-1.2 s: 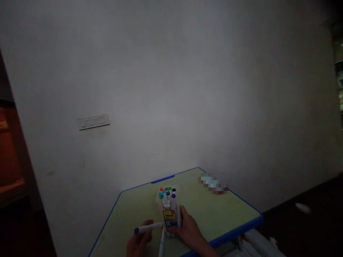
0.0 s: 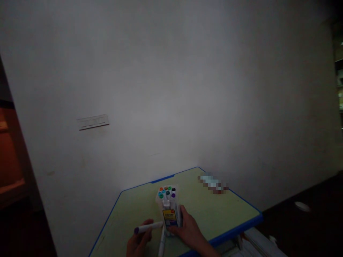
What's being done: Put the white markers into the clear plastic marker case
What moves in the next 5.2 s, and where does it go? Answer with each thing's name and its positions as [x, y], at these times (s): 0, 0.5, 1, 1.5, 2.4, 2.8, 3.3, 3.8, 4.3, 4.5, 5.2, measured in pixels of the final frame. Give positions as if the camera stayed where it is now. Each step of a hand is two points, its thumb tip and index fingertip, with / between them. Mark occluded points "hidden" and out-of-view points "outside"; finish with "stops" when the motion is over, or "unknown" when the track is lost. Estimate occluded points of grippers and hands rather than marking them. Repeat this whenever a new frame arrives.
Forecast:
white marker with purple cap: [148, 227] [149, 227] [149, 227] [138, 193] [167, 208] stops
white marker with yellow cap: [162, 242] [162, 242] [162, 242] [162, 242] [162, 242] [162, 239] [154, 220] [149, 223] [152, 197] [150, 201] [146, 195]
left hand: [152, 229]/[151, 222] [152, 230]/[152, 223] [152, 229]/[152, 223] [139, 192]/[137, 189] [165, 197]/[167, 191] [162, 242]/[163, 232] [154, 229]/[157, 228] [157, 229]/[154, 226] [147, 214]/[149, 206] [147, 206]/[148, 202] [143, 197]/[138, 197]

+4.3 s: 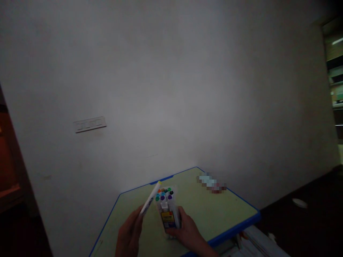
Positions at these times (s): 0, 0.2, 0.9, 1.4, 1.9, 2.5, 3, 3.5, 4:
white marker with yellow cap: [150, 201] [148, 205] [144, 199] [150, 191] [165, 194] [168, 212] [153, 217] [153, 217] [150, 216]
clear plastic marker case: [168, 213] [168, 213] [168, 213] [168, 214] [169, 213] [169, 216] [153, 222] [151, 219] [148, 218]
left hand: [145, 218]/[147, 209] [144, 209]/[146, 205] [141, 200]/[136, 201] [147, 188]/[144, 183] [165, 188]/[165, 176] [165, 200]/[168, 193] [153, 228]/[150, 215] [149, 231]/[146, 214] [148, 223]/[135, 201]
right hand: [170, 233]/[173, 215] [170, 233]/[173, 215] [171, 233]/[174, 215] [170, 233]/[173, 216] [170, 233]/[174, 216] [171, 233]/[174, 216] [169, 239]/[165, 219] [152, 182]/[146, 189] [148, 194]/[145, 192]

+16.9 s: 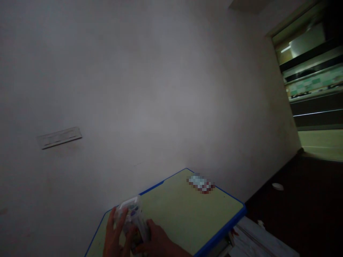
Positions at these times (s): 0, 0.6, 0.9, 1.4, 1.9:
left hand: [128, 226]/[124, 210] [132, 219]/[128, 214] [128, 223]/[129, 212] [125, 221]/[127, 220] [109, 241]/[107, 245]

